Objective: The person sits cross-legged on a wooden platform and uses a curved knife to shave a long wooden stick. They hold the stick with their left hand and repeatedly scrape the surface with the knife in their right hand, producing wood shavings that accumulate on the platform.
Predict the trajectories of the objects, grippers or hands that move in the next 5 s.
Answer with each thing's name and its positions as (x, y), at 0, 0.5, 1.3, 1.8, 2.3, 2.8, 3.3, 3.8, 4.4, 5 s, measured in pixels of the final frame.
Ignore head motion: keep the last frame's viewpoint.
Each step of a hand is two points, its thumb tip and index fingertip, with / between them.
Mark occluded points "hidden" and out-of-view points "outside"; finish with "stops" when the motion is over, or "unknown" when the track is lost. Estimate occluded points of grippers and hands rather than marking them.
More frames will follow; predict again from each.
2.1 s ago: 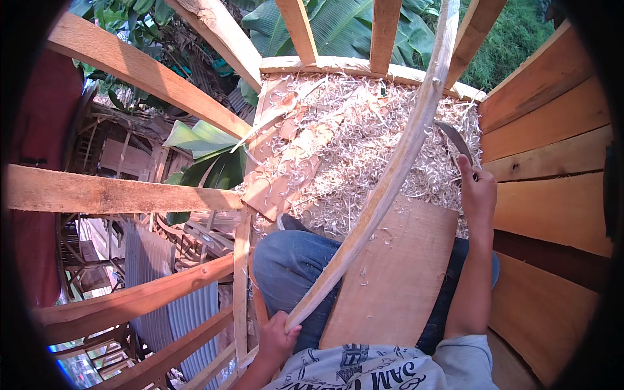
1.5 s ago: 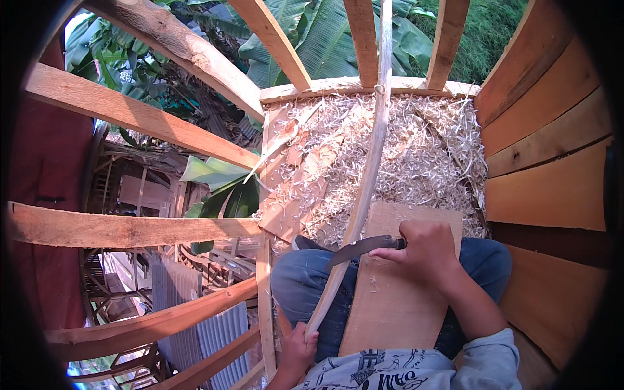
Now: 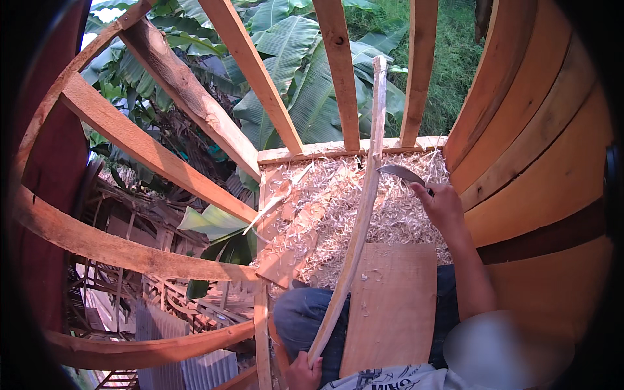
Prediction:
long wooden stick: (364, 216) (374, 222) (374, 215) (387, 204) (408, 215) (380, 198) (374, 201) (369, 202) (403, 226) (422, 259)
curved knife: (409, 176) (401, 183) (379, 247) (433, 186) (437, 216) (394, 236) (410, 180) (377, 234) (412, 256) (426, 217)
left hand: (320, 358)/(314, 361) (325, 360)/(314, 363) (323, 359)/(312, 362) (317, 360)/(311, 364) (312, 363)/(308, 365) (312, 360)/(309, 363) (313, 360)/(310, 363) (313, 360)/(309, 361) (315, 363)/(307, 364) (379, 382)/(363, 353)
right hand: (411, 190)/(426, 203) (405, 198)/(427, 205) (390, 246)/(412, 238) (429, 203)/(435, 214) (428, 232)/(429, 245) (402, 245)/(420, 244) (412, 191)/(427, 198) (385, 242)/(405, 233) (412, 231)/(396, 252) (407, 254)/(395, 252)

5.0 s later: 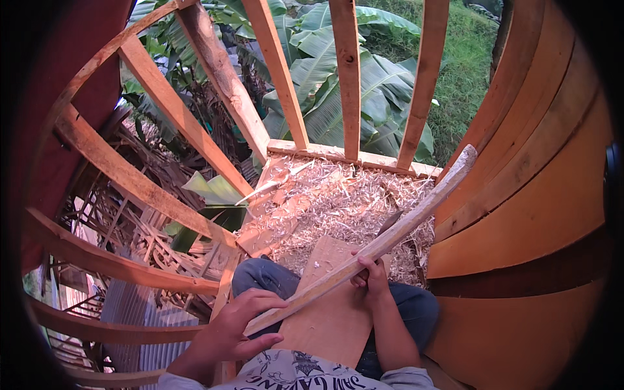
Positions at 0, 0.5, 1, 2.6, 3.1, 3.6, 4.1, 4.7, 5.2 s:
long wooden stick: (363, 259) (331, 276) (331, 277) (325, 283) (340, 274) (342, 279) (351, 258) (358, 264) (331, 243)
curved knife: (386, 228) (377, 227) (383, 225) (380, 230) (377, 232) (371, 236) (383, 249) (315, 301) (306, 286)
right hand: (359, 256)/(350, 252) (361, 253)/(353, 250) (360, 253)/(351, 250) (360, 257)/(351, 252) (356, 260)/(348, 256) (356, 262)/(346, 262) (388, 255)/(363, 280) (312, 308)/(335, 310) (309, 293)/(333, 294)

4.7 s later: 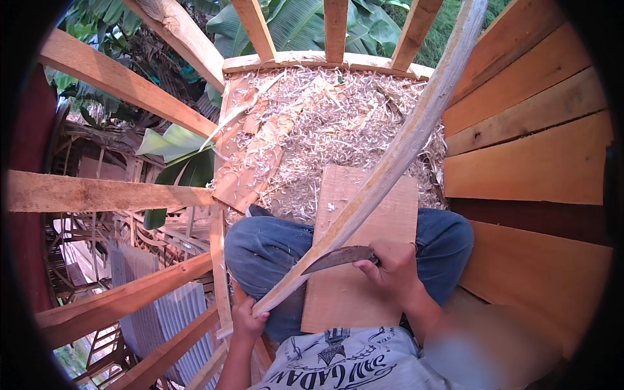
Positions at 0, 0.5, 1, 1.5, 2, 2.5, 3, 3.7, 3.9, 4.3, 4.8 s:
long wooden stick: (375, 189) (337, 167) (341, 162) (335, 161) (341, 166) (336, 159) (339, 166) (322, 164) (322, 158) (314, 165) (325, 159)
curved knife: (348, 254) (334, 239) (363, 201) (333, 226) (435, 147) (348, 199) (424, 165) (322, 228) (324, 221) (324, 209) (413, 149)
left hand: (270, 314)/(257, 310) (239, 294)/(251, 308) (238, 294)/(250, 307) (237, 294)/(248, 308) (242, 292)/(252, 307) (242, 292)/(252, 307) (242, 290)/(253, 305) (244, 290)/(255, 303) (246, 285)/(255, 303) (253, 281)/(261, 301) (254, 283)/(261, 302)
right hand: (349, 266)/(375, 260) (342, 249)/(370, 242) (366, 216)/(389, 220) (340, 240)/(366, 233) (427, 164)/(425, 179) (353, 211)/(379, 214) (420, 177)/(421, 198) (329, 240)/(356, 233) (331, 232)/(358, 226) (328, 221)/(355, 219) (414, 164)/(416, 178)

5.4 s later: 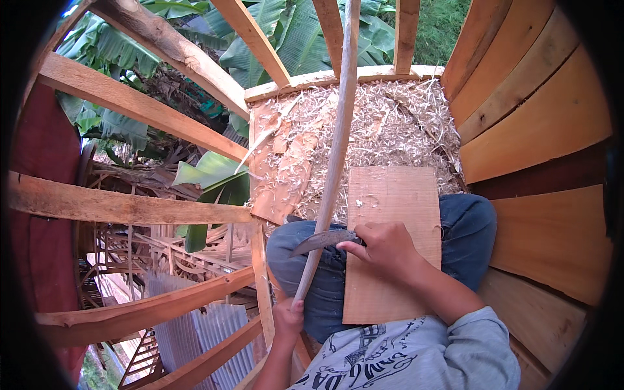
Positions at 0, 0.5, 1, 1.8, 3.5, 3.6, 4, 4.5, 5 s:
long wooden stick: (336, 164) (325, 169) (341, 167) (352, 165) (373, 193) (374, 191) (366, 195) (359, 193) (358, 195)
curved knife: (334, 237) (331, 211) (352, 235) (446, 95) (452, 120) (463, 116) (369, 220) (395, 151) (359, 225)
left hand: (300, 300)/(298, 312) (298, 297)/(302, 309) (308, 302)/(300, 311) (313, 299)/(304, 308) (321, 306)/(304, 314) stops
right hand: (344, 245)/(368, 240) (337, 218)/(364, 209) (357, 247)/(381, 241) (438, 111)/(440, 143) (444, 137)/(453, 162) (451, 136)/(458, 161) (372, 231)/(400, 230) (396, 162)/(421, 175) (363, 228)/(397, 221)

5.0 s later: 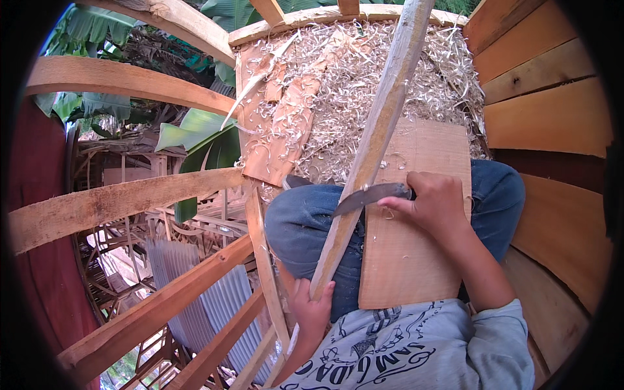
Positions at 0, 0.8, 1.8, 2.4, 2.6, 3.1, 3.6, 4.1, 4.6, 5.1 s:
long wooden stick: (371, 151) (351, 131) (360, 130) (351, 141) (348, 138) (360, 129) (363, 127) (339, 117) stops
curved knife: (379, 193) (425, 43) (452, 54) (376, 109) (382, 81) (364, 170) (396, 77) (371, 158) (359, 184) (387, 77)
right hand: (386, 197)/(424, 190) (423, 61)/(449, 88) (451, 67)/(462, 96) (378, 133)/(420, 129) (388, 116)/(424, 114) (378, 175)/(409, 154) (394, 111)/(421, 119) (386, 152)/(411, 134) (381, 151)/(405, 144) (394, 113)/(409, 119)

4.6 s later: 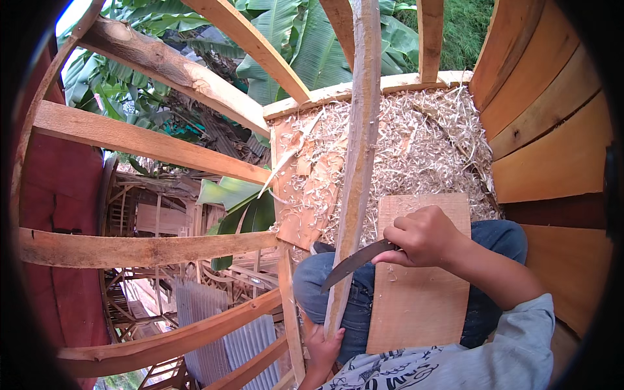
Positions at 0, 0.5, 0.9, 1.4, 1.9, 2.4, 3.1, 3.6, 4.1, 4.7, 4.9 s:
long wooden stick: (355, 193) (356, 189) (354, 185) (344, 182) (350, 174) (375, 164) (377, 244) (383, 278) (391, 237) (385, 228) (386, 227)
curved knife: (365, 255) (390, 163) (370, 234) (377, 196) (382, 221) (421, 142) (438, 166) (437, 159) (468, 132) (404, 215) (406, 212)
left hand: (344, 329)/(332, 332) (342, 330)/(330, 330) (340, 330)/(329, 328) (336, 333)/(324, 331) (336, 331)/(325, 328) (343, 324)/(329, 324) (345, 333)/(331, 337) (340, 341)/(327, 342) (346, 337)/(331, 338) stops
right hand: (381, 230)/(405, 221) (394, 197)/(410, 196) (386, 217)/(404, 211) (391, 224)/(405, 210) (395, 212)/(412, 203) (424, 158)/(439, 160) (439, 184)/(455, 186) (447, 174)/(454, 170) (469, 152)/(476, 162) (423, 219)/(424, 209) (426, 211)/(424, 198)

